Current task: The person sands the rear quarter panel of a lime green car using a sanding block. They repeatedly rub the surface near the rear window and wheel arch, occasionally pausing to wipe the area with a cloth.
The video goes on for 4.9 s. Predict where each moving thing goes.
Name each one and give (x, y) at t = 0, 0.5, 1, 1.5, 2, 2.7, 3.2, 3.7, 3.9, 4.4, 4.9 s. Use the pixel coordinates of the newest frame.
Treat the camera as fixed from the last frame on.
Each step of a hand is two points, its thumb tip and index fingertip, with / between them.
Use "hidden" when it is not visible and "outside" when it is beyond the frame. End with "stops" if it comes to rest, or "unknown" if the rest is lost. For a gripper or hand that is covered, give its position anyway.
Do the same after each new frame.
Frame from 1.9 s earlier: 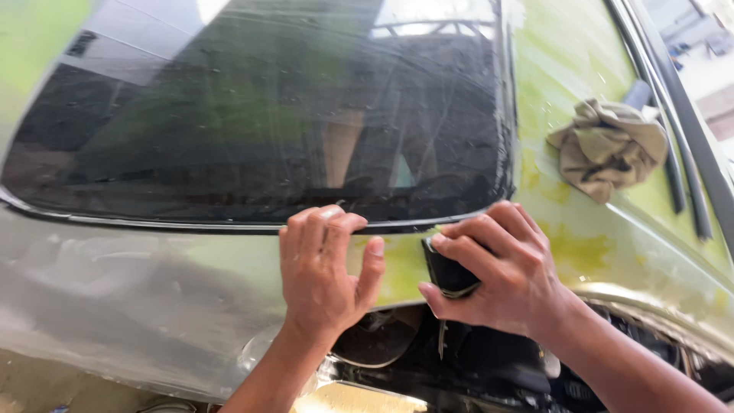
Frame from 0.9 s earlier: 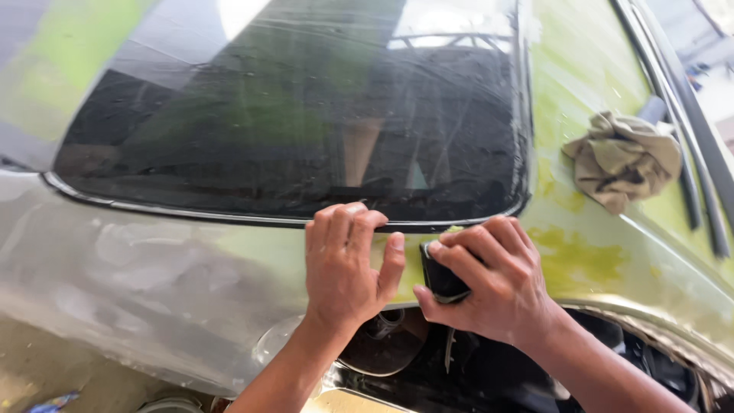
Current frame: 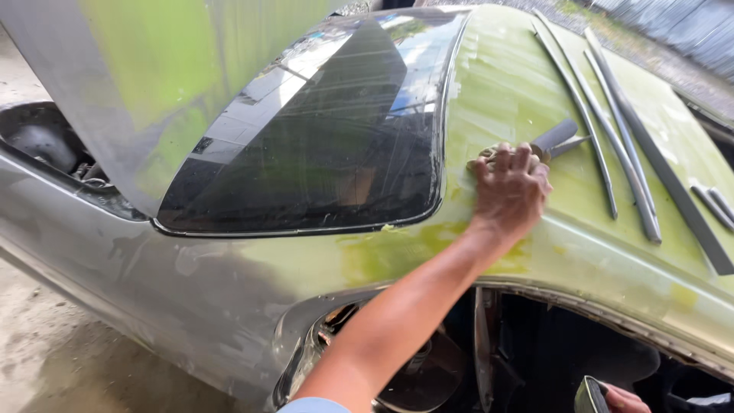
black sanding block with sandpaper: (593, 397) (502, 384) (530, 405) outside outside (466, 363) (415, 279) (417, 270) (416, 259) (433, 269) (437, 254)
crumpled beige cloth: (505, 161) (356, 236) (520, 135) (510, 149) stops
left hand: (547, 193)/(536, 173) (377, 242)/(365, 234) (555, 164)/(519, 103) (473, 304)/(475, 238) (418, 306)/(402, 250) (428, 321)/(419, 270) (360, 238)/(349, 228) (357, 239)/(346, 232) stops
right hand: (622, 410)/(606, 388) (515, 388)/(506, 370) (529, 394)/(512, 378) outside/(505, 401) outside/(485, 406) (446, 375)/(462, 340) (390, 294)/(403, 266) (393, 285)/(407, 257) (391, 277)/(405, 247) (407, 283)/(420, 254) (413, 274)/(428, 242)

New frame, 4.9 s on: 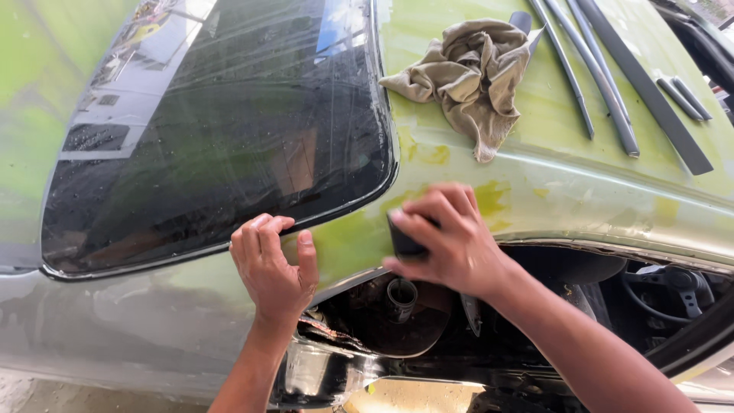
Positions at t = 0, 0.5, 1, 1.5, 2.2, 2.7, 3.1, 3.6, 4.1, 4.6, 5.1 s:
black sanding block with sandpaper: (408, 234) (404, 250) (388, 250) (386, 266) (371, 271) (338, 258) (350, 276) (353, 265) (370, 254) (374, 261) (343, 244)
left hand: (306, 234)/(290, 227) (307, 233)/(291, 226) (302, 234)/(289, 225) (303, 231)/(288, 224) (297, 235)/(289, 225) (285, 255)/(286, 226) (286, 260)/(288, 223) (299, 257)/(290, 227) (300, 253)/(290, 225) (302, 250)/(290, 225) (296, 252)/(290, 226)
right hand: (384, 263)/(395, 221) (377, 272)/(385, 237) (363, 273)/(369, 237) (360, 284)/(362, 251) (349, 287)/(349, 261) (321, 283)/(321, 252) (325, 292)/(324, 266) (337, 288)/(339, 259) (350, 280)/(350, 244) (352, 280)/(353, 248) (324, 269)/(322, 234)

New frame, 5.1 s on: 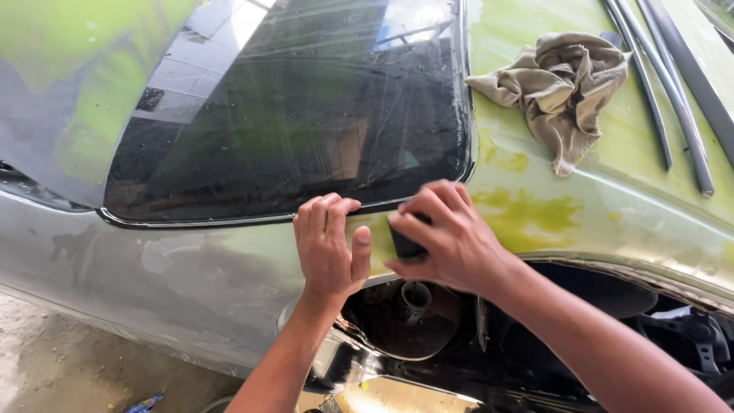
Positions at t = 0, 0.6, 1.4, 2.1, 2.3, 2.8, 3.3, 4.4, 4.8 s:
black sanding block with sandpaper: (409, 235) (394, 232) (466, 264) outside outside (483, 402) (490, 411) (470, 377) (501, 393)
left hand: (367, 235)/(357, 208) (362, 232)/(356, 204) (363, 238)/(353, 195) (632, 295)/(648, 221) (568, 302)/(592, 238) (461, 312)/(468, 260) (546, 300)/(589, 239) (474, 395)/(463, 364) (494, 406)/(508, 358)
right hand: (386, 256)/(392, 222) (372, 253)/(380, 224) (426, 288)/(447, 241) outside/(524, 401) outside/(515, 403) (485, 402)/(480, 388) (492, 412)/(488, 398) (485, 397)/(478, 391) outside/(509, 363)

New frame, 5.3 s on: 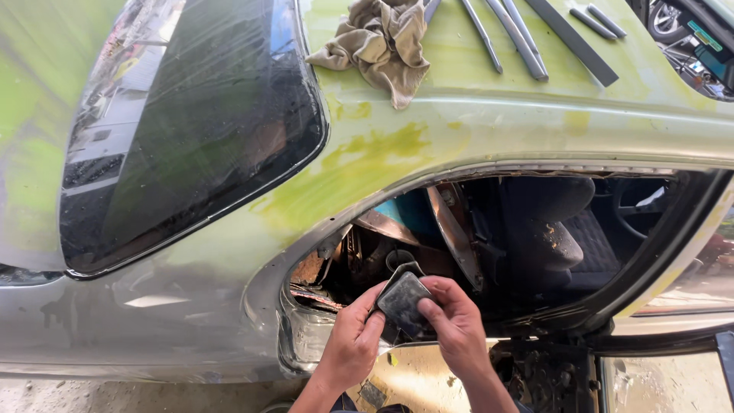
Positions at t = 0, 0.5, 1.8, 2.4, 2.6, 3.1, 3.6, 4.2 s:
black sanding block with sandpaper: (405, 302) (399, 301) (408, 152) (373, 171) (345, 189) (341, 187) (339, 192) (277, 206)
left hand: (380, 309)/(402, 279) (384, 315)/(404, 293) (273, 177)/(253, 169) (276, 179)/(261, 188) (273, 182)/(260, 189) (255, 186)/(259, 189) (211, 217)/(230, 212) (203, 223)/(220, 217)
right hand: (424, 302)/(420, 286) (412, 302)/(411, 280) (414, 173)/(387, 148) (372, 183)/(356, 189) (357, 199)/(333, 206) (347, 201)/(331, 209) (344, 207)/(327, 216) (293, 225)/(276, 228)

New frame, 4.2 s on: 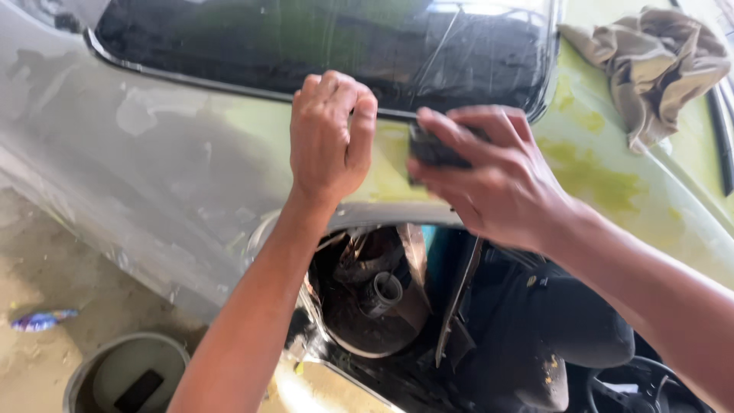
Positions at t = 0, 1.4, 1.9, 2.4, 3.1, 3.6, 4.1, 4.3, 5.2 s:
black sanding block with sandpaper: (442, 149) (413, 151) (459, 169) (433, 153) (470, 192) (480, 139) (493, 129) (515, 180) (568, 158)
left hand: (364, 96)/(367, 108) (356, 101)/(358, 67) (371, 103)/(365, 77) (369, 104)/(363, 80) (374, 102)/(365, 79) (382, 107)/(372, 84) (383, 106)/(371, 85) (383, 105)/(370, 84) (388, 110)/(374, 89)
right hand: (435, 185)/(418, 173) (422, 184)/(391, 183) (450, 188)/(427, 185) (422, 190)/(405, 181) (455, 206)/(435, 203) (471, 176)/(457, 167) (492, 164)/(466, 149) (513, 201)/(491, 198) (561, 193)/(542, 198)

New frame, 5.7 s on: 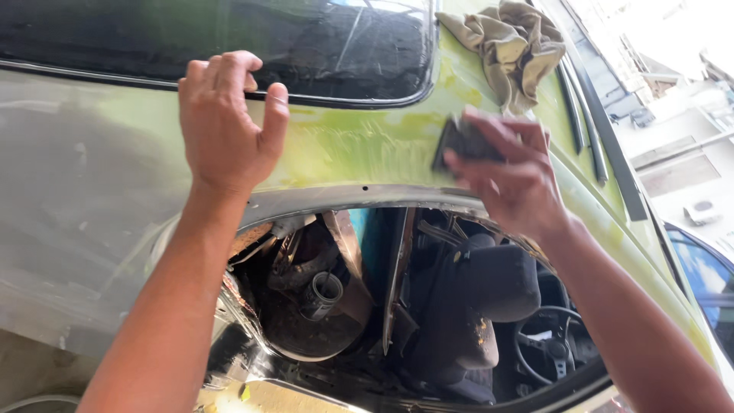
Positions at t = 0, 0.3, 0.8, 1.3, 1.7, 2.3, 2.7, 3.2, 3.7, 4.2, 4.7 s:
black sanding block with sandpaper: (468, 146) (471, 142) (471, 160) (447, 100) (442, 102) (425, 99) (441, 130) (407, 107) (395, 151) (352, 78) (719, 135)
left hand: (274, 86)/(257, 68) (273, 83)/(255, 64) (273, 82)/(257, 61) (273, 83)/(256, 64) (271, 81)/(256, 63) (273, 85)/(258, 64) (273, 81)/(257, 62) (276, 81)/(262, 61) (274, 79)/(262, 59) (270, 87)/(258, 58) (430, 213)/(396, 133)
right hand: (459, 169)/(450, 161) (463, 163)/(453, 157) (468, 172)/(449, 175) (442, 133)/(432, 122) (435, 138)/(423, 143) (426, 134)/(413, 137) (436, 158)/(417, 159) (399, 137)/(379, 136) (389, 162)/(365, 166) (345, 127)/(331, 115) (680, 142)/outside

